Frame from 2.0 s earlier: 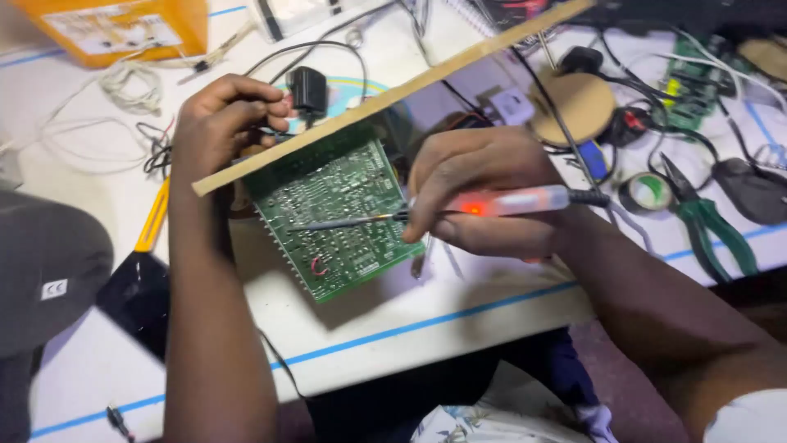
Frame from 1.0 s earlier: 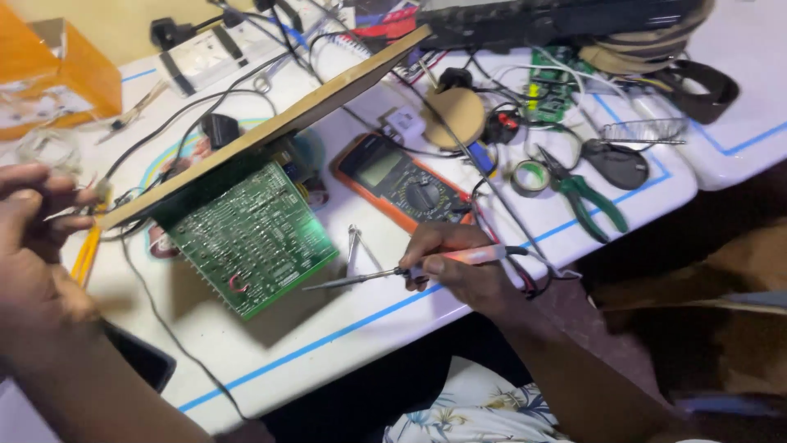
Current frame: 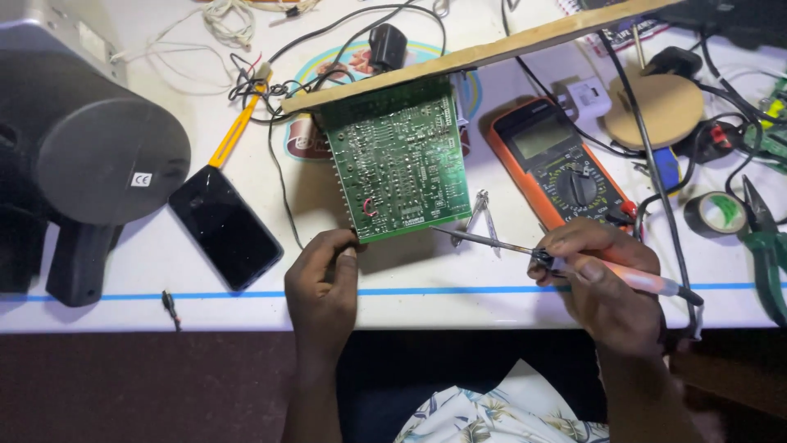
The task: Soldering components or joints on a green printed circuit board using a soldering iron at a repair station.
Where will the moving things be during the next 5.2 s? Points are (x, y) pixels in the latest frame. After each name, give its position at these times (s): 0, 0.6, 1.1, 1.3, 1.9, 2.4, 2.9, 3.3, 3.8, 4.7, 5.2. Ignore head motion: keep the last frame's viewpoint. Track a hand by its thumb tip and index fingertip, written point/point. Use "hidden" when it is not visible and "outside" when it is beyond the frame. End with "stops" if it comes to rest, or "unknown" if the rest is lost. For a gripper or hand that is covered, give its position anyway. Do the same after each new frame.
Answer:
soldering iron with translucent handle: (559, 262) (555, 265) (560, 259) (566, 255) (671, 104) (545, 107) (512, 109) (555, 112) (560, 92) stops
green circuit board with wooden panel: (396, 162) (391, 163) (393, 159) (396, 161) (391, 166) (392, 171) (412, 160) (413, 159) (412, 163) (403, 160) (404, 154)
left hand: (347, 250)/(361, 242) (349, 256)/(363, 242) (336, 257)/(352, 239) (339, 256)/(354, 236) (329, 263)/(344, 239) (259, 52)/(275, 36) (325, 45)/(342, 38) (317, 49)/(339, 43) (335, 61)/(350, 51) (336, 60)/(351, 51) (346, 74)/(353, 82)
right hand: (583, 265)/(557, 253) (580, 268)/(557, 249) (585, 261)/(559, 246) (586, 265)/(564, 244) (689, 126)/(709, 82) (564, 103)/(571, 79) (520, 132)/(530, 95) (589, 111)/(573, 102) (578, 82)/(569, 78) (577, 71)/(563, 63) (583, 68)/(555, 70)

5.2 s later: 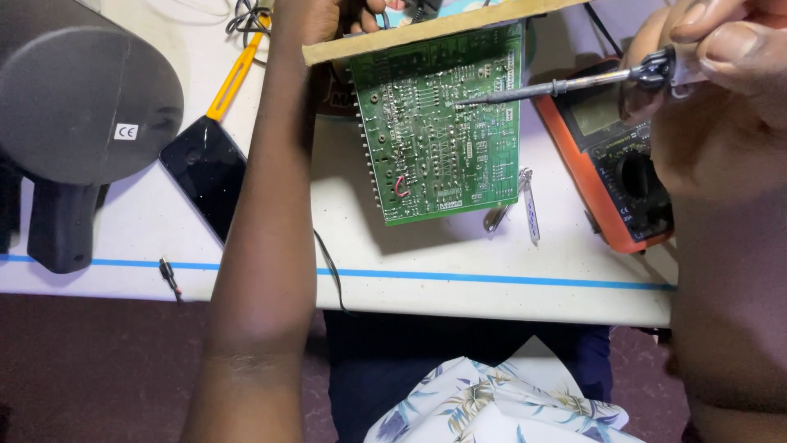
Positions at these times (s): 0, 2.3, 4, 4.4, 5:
soldering iron with translucent handle: (676, 69) hidden hidden hidden (661, 19)
green circuit board with wooden panel: (439, 123) hidden (432, 142) stops
black pistol-grip spotlight: (74, 98) (74, 98) (64, 100) (143, 41) outside

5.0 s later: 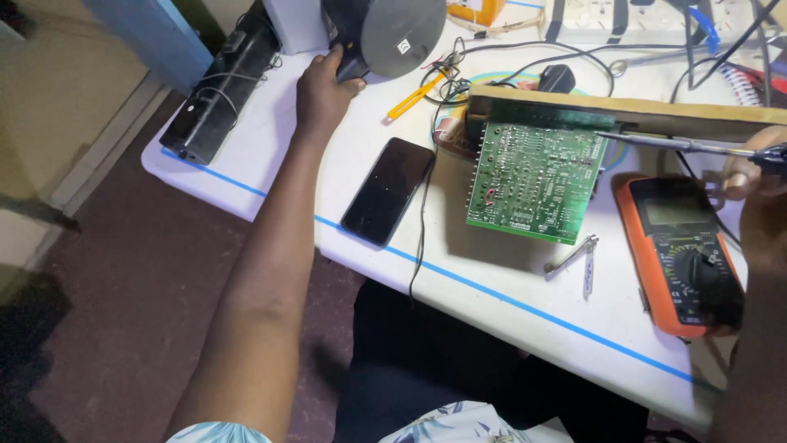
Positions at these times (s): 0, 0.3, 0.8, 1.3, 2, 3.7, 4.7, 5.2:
soldering iron with translucent handle: (756, 155) outside hidden hidden (778, 283) hidden outside outside
green circuit board with wooden panel: (536, 172) (536, 172) (536, 172) (536, 172) (536, 172) (536, 172) (568, 120) (573, 62)
black pistol-grip spotlight: (387, 27) (386, 25) (398, 46) stops
orange digital multimeter: (680, 255) (680, 255) (680, 255) (680, 255) (684, 237) (702, 249) stops
left hand: (361, 82)/(340, 45) (358, 87)/(341, 45) (449, 195)/(463, 181) (465, 236)/(476, 221) (462, 233)/(472, 224) (441, 218)/(459, 212) (495, 163)/(512, 106) (504, 102)/(532, 57)
right hand: outside/(752, 178) outside unknown

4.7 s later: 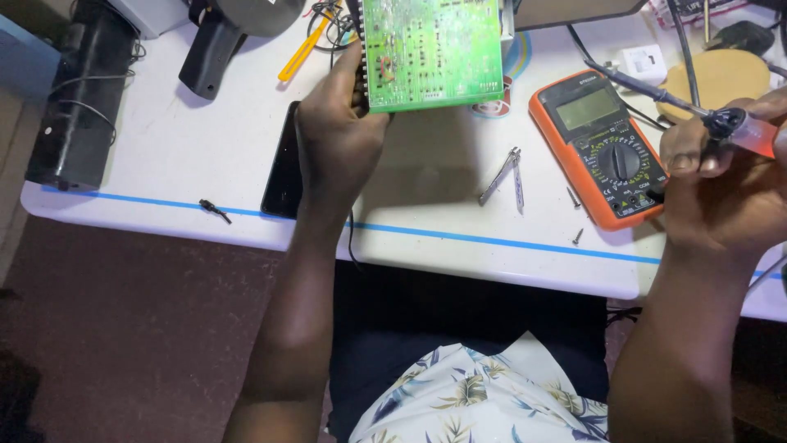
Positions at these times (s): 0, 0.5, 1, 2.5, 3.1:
soldering iron with translucent handle: (732, 127) (740, 129) (748, 127) (575, 148) (516, 168)
green circuit board with wooden panel: (433, 43) outside outside (430, 99) (431, 96)
left hand: (376, 109)/(368, 43) (357, 40)/outside (354, 62)/(367, 8) (409, 175)/(360, 120) (397, 168)/(363, 121)
right hand: (782, 128)/(753, 117) (782, 135)/(760, 123) outside/(758, 123) (587, 148)/(593, 134) (525, 168)/(533, 155)

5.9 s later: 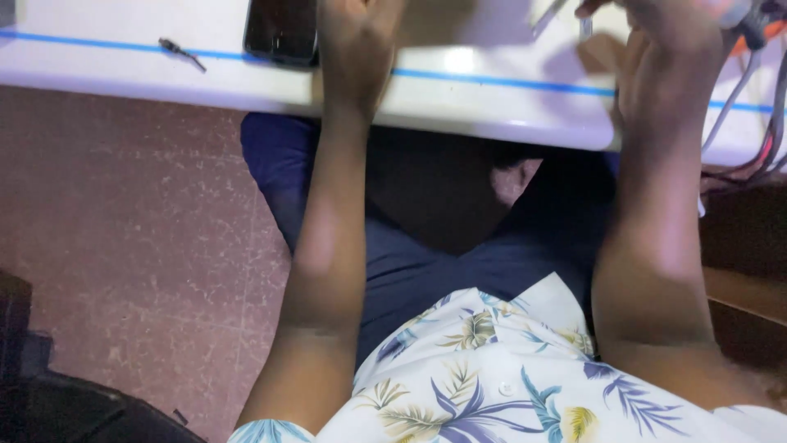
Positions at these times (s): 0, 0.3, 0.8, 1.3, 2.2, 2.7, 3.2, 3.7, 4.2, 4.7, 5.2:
soldering iron with translucent handle: (732, 12) outside outside outside outside outside outside outside outside outside outside
left hand: outside/(365, 26) outside outside outside outside outside outside outside outside outside outside

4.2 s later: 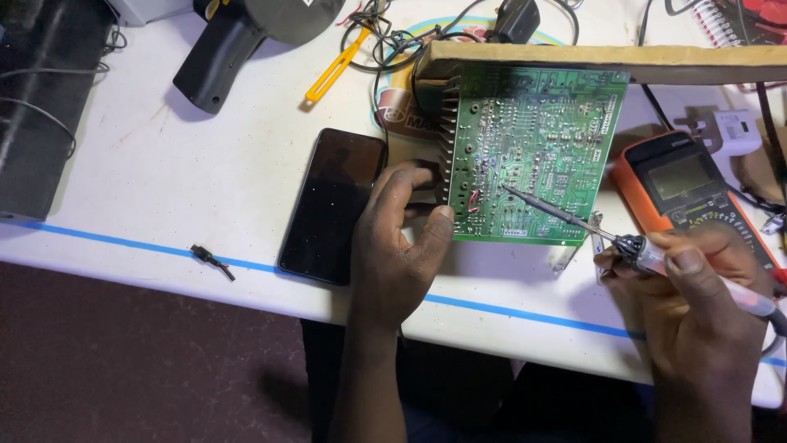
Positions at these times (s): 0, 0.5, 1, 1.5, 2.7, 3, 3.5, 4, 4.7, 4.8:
soldering iron with translucent handle: (646, 253) (638, 256) (627, 268) (606, 273) (628, 267) (627, 266) (655, 261) (642, 269) (634, 273) (635, 273)
right hand: (676, 251)/(661, 245) (667, 270)/(667, 255) (640, 289)/(650, 282) (607, 299)/(624, 285) (646, 294)/(662, 272) (643, 290)/(662, 273) (684, 289)/(693, 267) (659, 293)/(674, 278) (644, 299)/(661, 287) (643, 299)/(658, 291)

